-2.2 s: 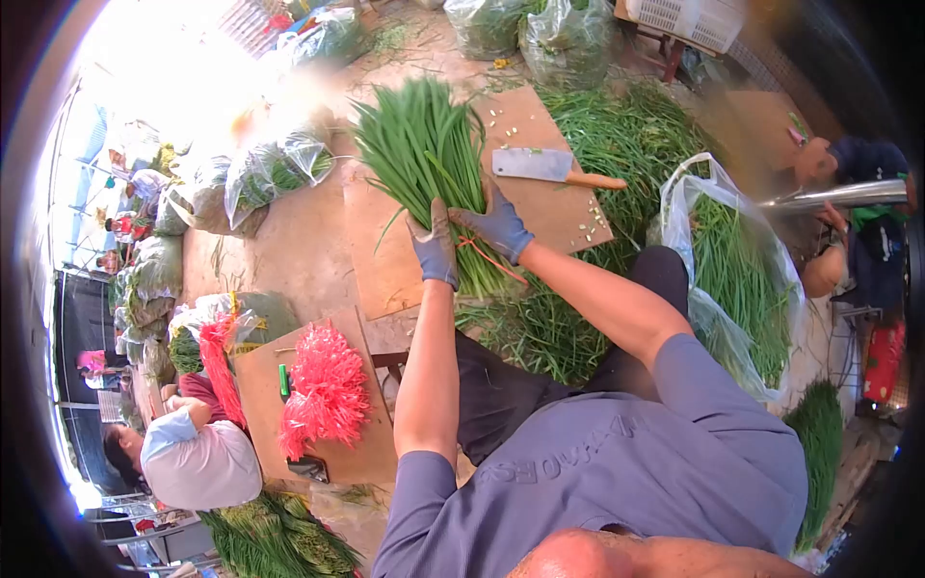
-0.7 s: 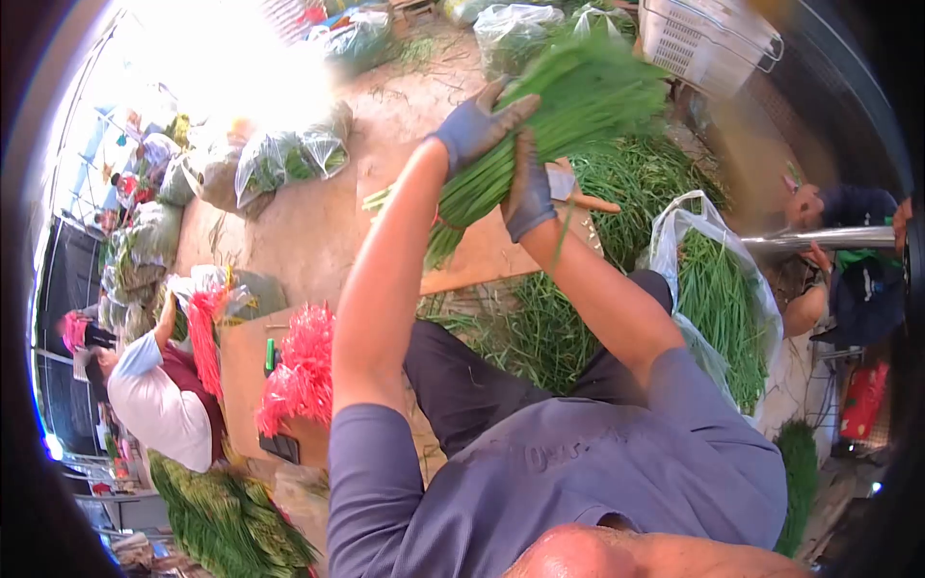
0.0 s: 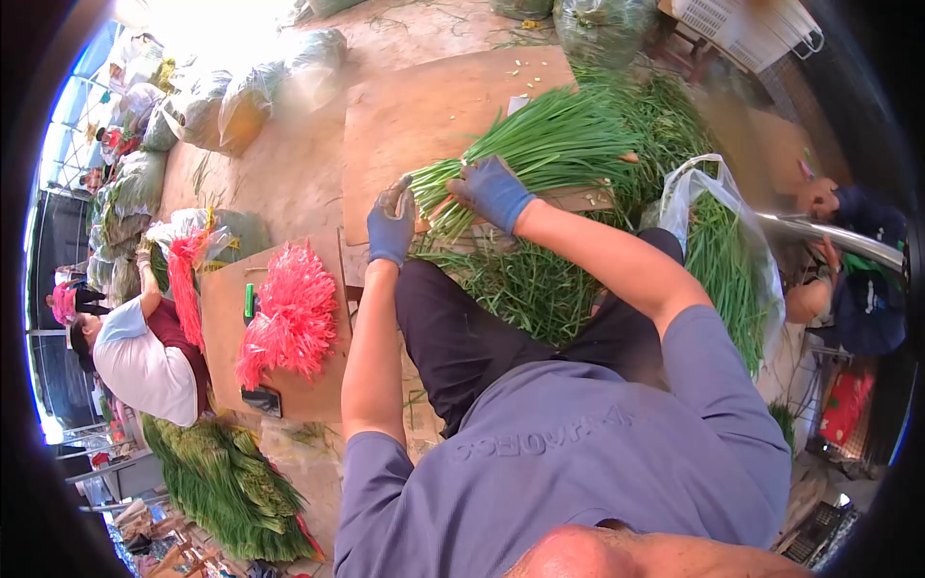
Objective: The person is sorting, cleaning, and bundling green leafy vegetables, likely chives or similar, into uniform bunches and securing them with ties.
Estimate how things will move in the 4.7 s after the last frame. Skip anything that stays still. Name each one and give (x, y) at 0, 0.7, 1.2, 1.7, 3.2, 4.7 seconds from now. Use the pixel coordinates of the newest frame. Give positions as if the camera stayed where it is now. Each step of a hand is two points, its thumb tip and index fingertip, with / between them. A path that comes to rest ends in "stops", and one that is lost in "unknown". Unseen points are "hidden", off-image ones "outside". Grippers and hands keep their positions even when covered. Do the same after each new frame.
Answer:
bunch of green chives with red tie: (528, 156) (536, 139) (528, 130) (528, 142) (515, 138) (518, 156)
left hand: (409, 193)/(407, 178) (463, 188)/(452, 168) (474, 200)/(448, 164) (463, 199)/(446, 180) (469, 195)/(459, 169) (465, 184)/(460, 175)
right hand: (460, 196)/(453, 185) (437, 158)/(444, 158) (442, 132)/(440, 142) (462, 209)/(465, 215) (577, 115)/(570, 114) (506, 249)/(506, 234)

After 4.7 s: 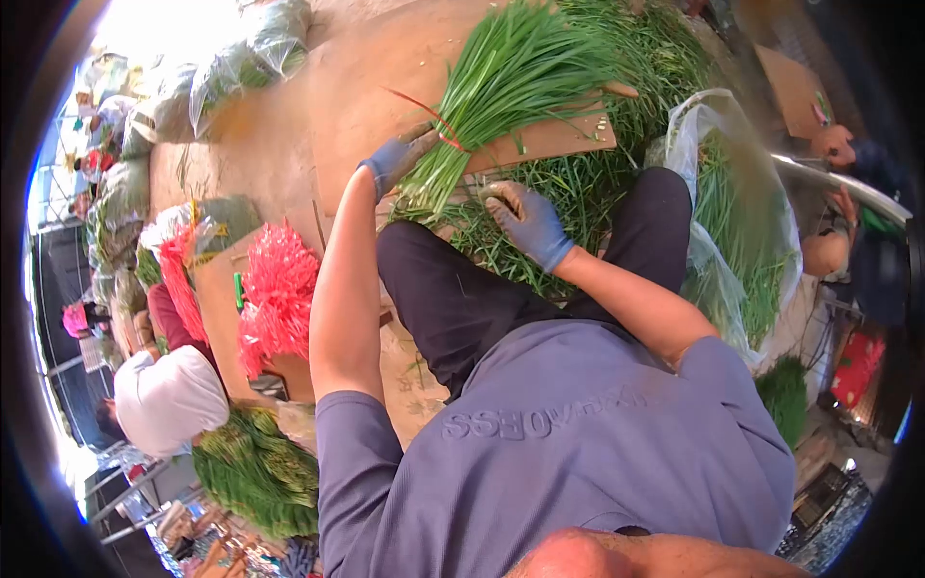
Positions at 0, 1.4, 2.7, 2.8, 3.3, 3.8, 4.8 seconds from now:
bunch of green chives with red tie: (494, 98) (462, 118) (466, 111) (463, 113) (393, 159) (431, 131) (449, 156)
left hand: (437, 136)/(434, 126) (378, 164)/(386, 148) (403, 180)/(395, 169) (402, 180)/(395, 169) (394, 187)/(395, 172) (398, 185)/(398, 172) (417, 196)/(408, 179)
right hand: (489, 206)/(488, 188) (431, 309)/(445, 295) (416, 166)/(416, 152) (412, 161)/(412, 150) (409, 238)/(406, 220) (418, 182)/(417, 171) (393, 159)/(411, 162)

